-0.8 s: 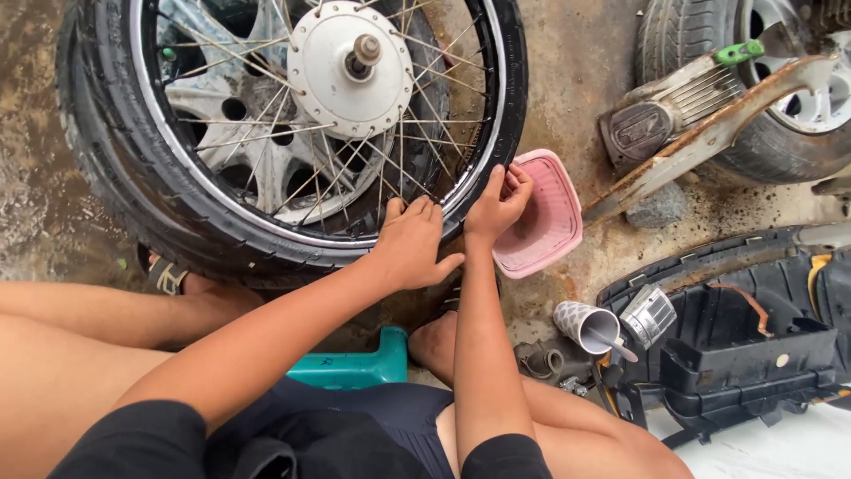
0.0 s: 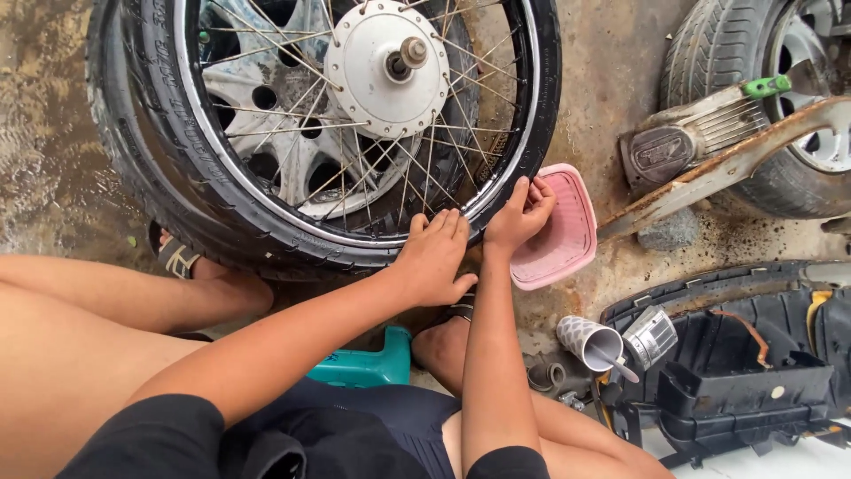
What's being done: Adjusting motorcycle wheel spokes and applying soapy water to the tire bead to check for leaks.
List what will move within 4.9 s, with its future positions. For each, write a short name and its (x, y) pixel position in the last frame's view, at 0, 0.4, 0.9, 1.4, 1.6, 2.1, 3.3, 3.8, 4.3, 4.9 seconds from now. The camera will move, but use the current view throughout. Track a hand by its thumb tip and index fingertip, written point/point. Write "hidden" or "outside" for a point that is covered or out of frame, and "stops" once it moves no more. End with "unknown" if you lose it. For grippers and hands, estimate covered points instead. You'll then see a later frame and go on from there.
spoked motorcycle wheel with black tire: (356, 67) (357, 60) (355, 64) (350, 64) (345, 71) (346, 60) (341, 66) (340, 65) (333, 72) (329, 70)
small dark brown scrubbing pad: hidden hidden hidden hidden hidden hidden (457, 154) (455, 167) (524, 216) (525, 194)
left hand: (477, 280)/(462, 217) (485, 288)/(481, 209) (519, 286)/(495, 211) (516, 277)/(504, 202) (525, 275)/(509, 201) (498, 254)/(492, 193) (448, 156)/(462, 137) (426, 194)/(440, 143) (189, 15)/outside (232, 155)/(175, 145)
right hand: (526, 176)/(537, 179) (525, 175)/(537, 178) (525, 178)/(538, 179) (525, 176)/(537, 180) (525, 176)/(534, 180) (524, 173)/(535, 176) (569, 166)/(563, 177) (452, 181)/(458, 165) (527, 206)/(513, 215) (533, 193)/(519, 176)

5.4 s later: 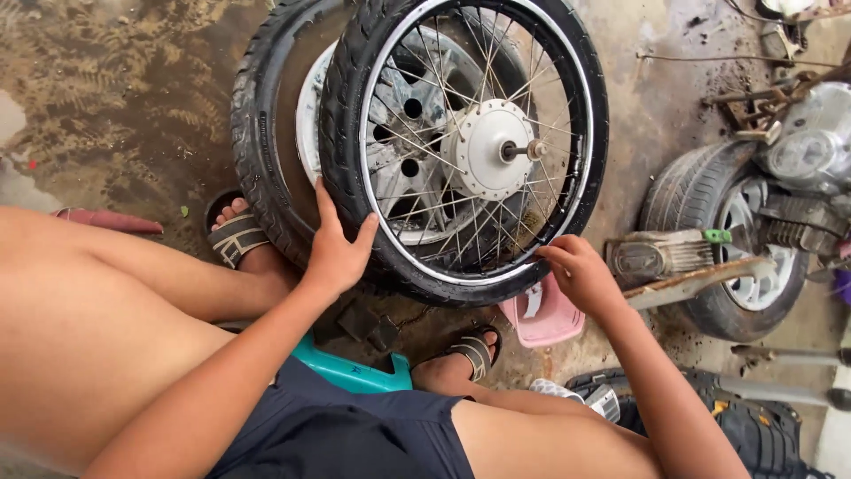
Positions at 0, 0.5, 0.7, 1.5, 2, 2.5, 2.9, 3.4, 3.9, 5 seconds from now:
small dark brown scrubbing pad: (543, 257) (519, 269) (527, 267) (517, 264) (494, 275) hidden hidden hidden hidden hidden
left hand: (375, 217)/(321, 182) (374, 209)/(316, 180) (374, 211)/(318, 180) (372, 209)/(316, 179) (376, 210)/(319, 181) (363, 166)/(319, 147) (379, 224)/(336, 210) (362, 167)/(322, 155) (371, 192)/(313, 172) (368, 174)/(336, 159)
right hand: (550, 261)/(537, 256) (533, 281)/(519, 268) (538, 275)/(525, 267) (526, 271)/(515, 266) (513, 286)/(499, 279) (510, 291)/(493, 281) (523, 289)/(511, 275) (526, 289)/(510, 274) (528, 287)/(509, 276) (523, 292)/(508, 282)

